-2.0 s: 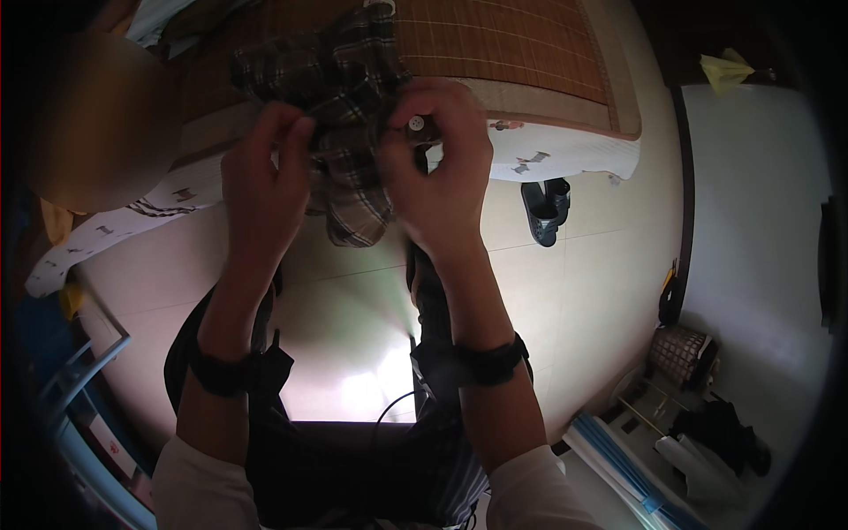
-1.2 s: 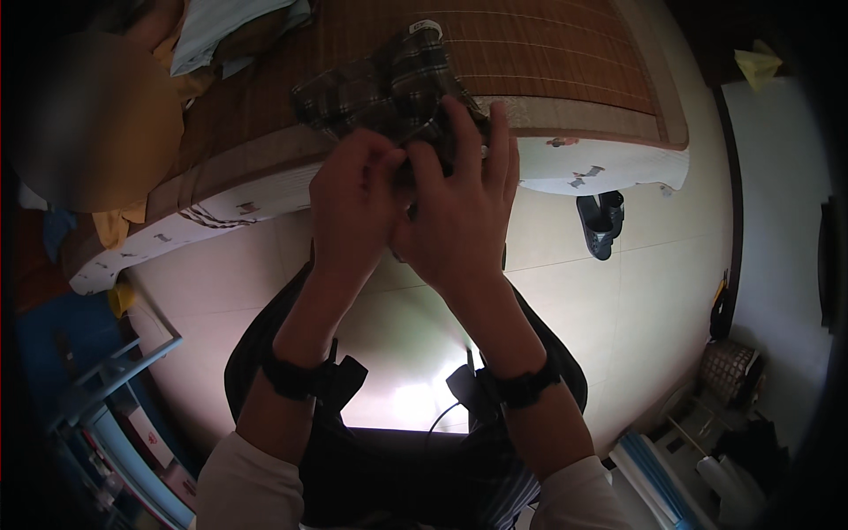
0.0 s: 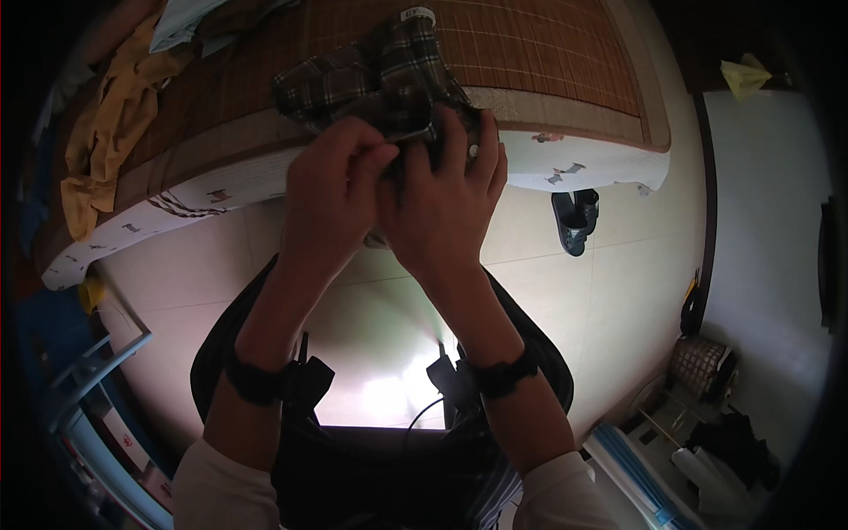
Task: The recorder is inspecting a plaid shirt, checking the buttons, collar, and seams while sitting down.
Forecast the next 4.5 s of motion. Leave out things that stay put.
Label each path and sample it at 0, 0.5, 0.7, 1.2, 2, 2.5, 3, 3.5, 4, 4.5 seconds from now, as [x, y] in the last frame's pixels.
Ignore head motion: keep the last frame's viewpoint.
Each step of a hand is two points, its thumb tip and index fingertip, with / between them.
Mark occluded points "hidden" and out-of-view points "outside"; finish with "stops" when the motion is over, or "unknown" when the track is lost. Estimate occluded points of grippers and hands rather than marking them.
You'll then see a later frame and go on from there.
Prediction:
left hand: [383, 151]/[376, 150] [384, 167]/[376, 161] [380, 166]/[376, 160] [384, 158]/[388, 160] [367, 141]/[371, 144] [419, 173]/[400, 157] [373, 164]/[375, 160] [383, 160]/[375, 166] [382, 156]/[380, 157] [375, 155]/[372, 154]
right hand: [390, 171]/[415, 146] [389, 179]/[414, 162] [388, 187]/[407, 167] [414, 172]/[414, 160] [413, 195]/[403, 178] [463, 150]/[474, 136] [462, 155]/[478, 148] [396, 186]/[408, 135] [409, 173]/[417, 135] [405, 177]/[404, 144]

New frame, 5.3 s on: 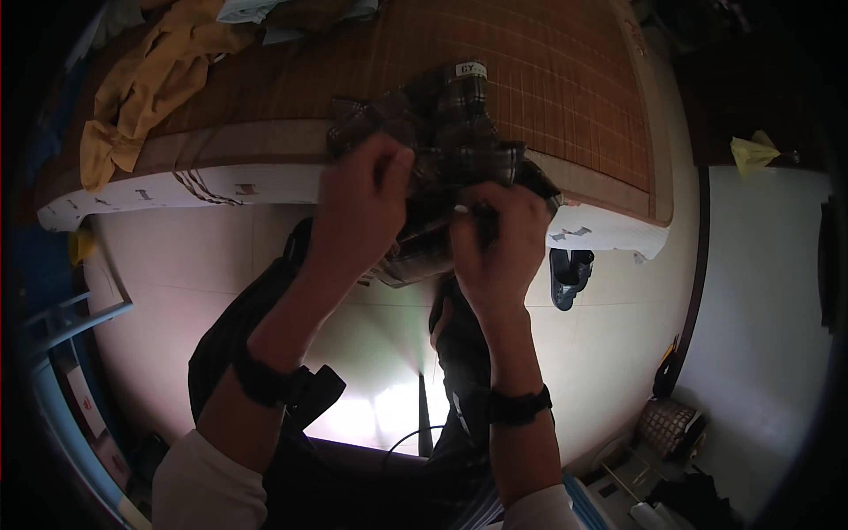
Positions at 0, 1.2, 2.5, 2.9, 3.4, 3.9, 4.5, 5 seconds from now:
brown plaid shirt: [435, 166] [436, 160] [449, 165] [426, 192] [421, 233] [469, 258] outside hidden
left hand: [412, 161]/[405, 168] [424, 173]/[421, 190] [419, 189]/[419, 183] [335, 107]/[343, 112] [249, 102]/[288, 95] [145, 120]/[143, 60] unknown
right hand: [461, 219]/[469, 192] [414, 237]/[436, 190] [437, 222]/[434, 214] [498, 221]/[486, 210] [629, 231]/[609, 212] [708, 315]/[701, 301] [703, 438]/[706, 422] unknown

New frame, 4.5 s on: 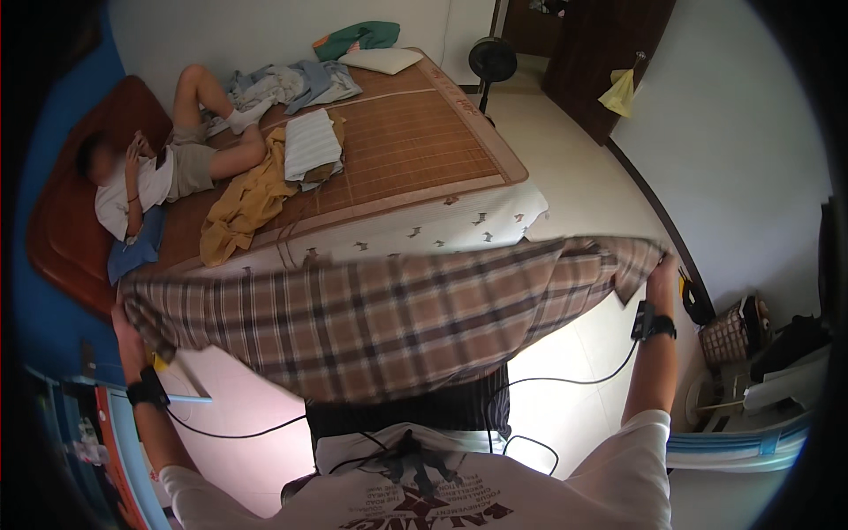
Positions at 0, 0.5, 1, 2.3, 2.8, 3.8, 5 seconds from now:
brown plaid shirt: [391, 318] [417, 344] [405, 366] [360, 363] [347, 360] [340, 372] [340, 377]
left hand: [130, 303]/[132, 291] [145, 292]/[157, 272] [355, 411]/[358, 393] [264, 328]/[280, 313] [273, 325]/[258, 300] [258, 317]/[268, 332] [384, 391]/[385, 378]
right hand: [664, 242]/[653, 233] [668, 208]/[616, 193] [523, 314]/[524, 313] [413, 326]/[417, 318] [396, 317]/[401, 313] [408, 368]/[387, 353] [403, 356]/[405, 325]

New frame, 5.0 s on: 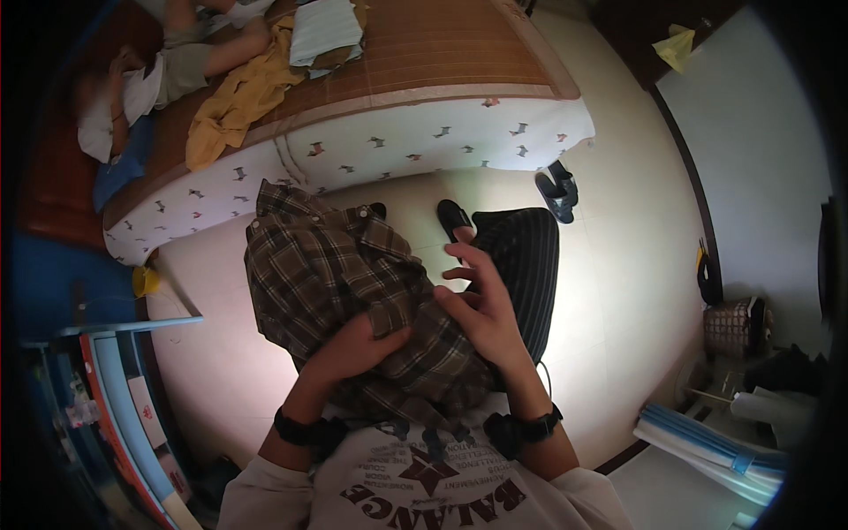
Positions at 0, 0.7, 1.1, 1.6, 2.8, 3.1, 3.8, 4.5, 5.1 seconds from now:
brown plaid shirt: [355, 302] [353, 301] [354, 286] [343, 287] stops
left hand: [407, 328]/[410, 310] [409, 319]/[395, 271] [402, 310]/[394, 289] [409, 309]/[403, 298] [413, 316]/[403, 311] [408, 309]/[401, 301] [405, 313]/[404, 299] [402, 313]/[403, 298] [407, 316]/[405, 306]
right hand: [440, 290]/[450, 249] [452, 308]/[442, 277] [432, 301]/[435, 283] [421, 312]/[425, 296] [421, 307]/[437, 290] [423, 307]/[442, 297] [417, 315]/[433, 304] [416, 314]/[422, 297] [424, 310]/[427, 294]

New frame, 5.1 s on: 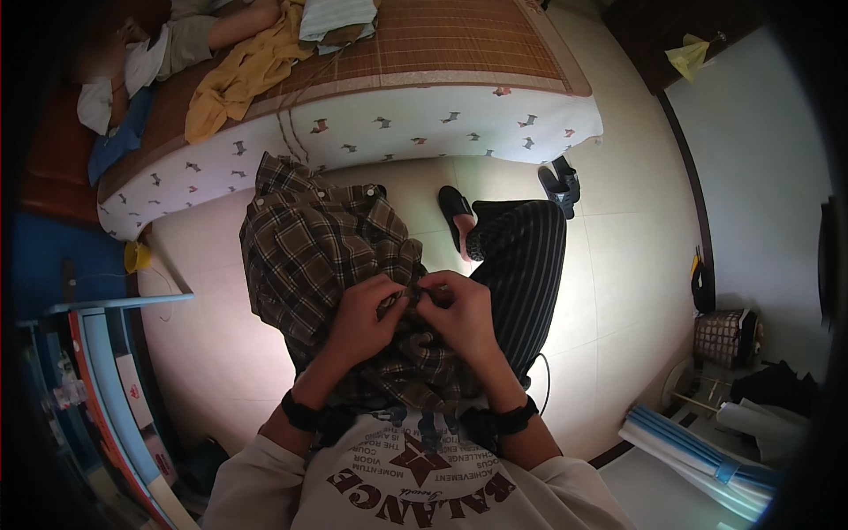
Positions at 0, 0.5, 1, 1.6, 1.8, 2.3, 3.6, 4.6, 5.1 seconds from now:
brown plaid shirt: [344, 273] [343, 274] [351, 268] [360, 279] [371, 285] [381, 292] [384, 290] [433, 303] [411, 294]
left hand: [405, 302]/[404, 292] [404, 306]/[404, 296] [394, 303]/[392, 291] [377, 292]/[375, 285] [358, 277]/[363, 268] [298, 254]/[311, 241] [267, 251]/[264, 234] [373, 303]/[377, 289] [259, 260]/[257, 263]
right hand: [423, 297]/[427, 280] [424, 305]/[420, 293] [413, 303]/[412, 293] [427, 278]/[431, 286] [471, 258]/[471, 256] [577, 258]/[573, 249] [526, 287]/[528, 259] [569, 276]/[567, 250] [568, 276]/[565, 251]

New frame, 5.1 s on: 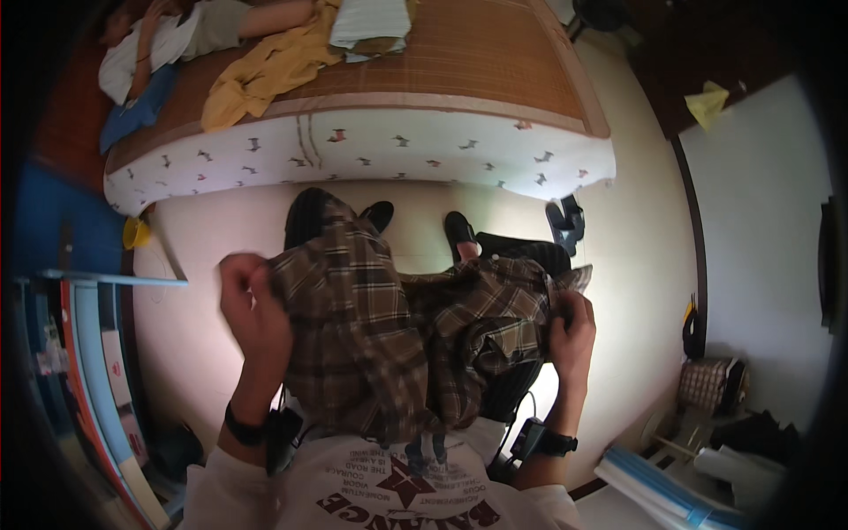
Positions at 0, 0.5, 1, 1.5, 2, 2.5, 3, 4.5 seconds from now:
brown plaid shirt: [411, 325] [427, 333] [427, 342] [438, 327] [442, 342] [422, 345] [422, 354] [416, 355]
left hand: [261, 274]/[258, 275] [427, 413]/[439, 405] [381, 316]/[368, 289] [394, 369]/[398, 361] [413, 348]/[400, 307] [397, 313]/[392, 288] [410, 340]/[410, 290] [399, 321]/[397, 318]
right hand: [565, 318]/[565, 293] [542, 305]/[542, 290] [453, 349]/[452, 325] [456, 347]/[454, 319] [455, 399]/[436, 314] [433, 347]/[429, 305] [430, 334]/[428, 305] [414, 334]/[417, 328]

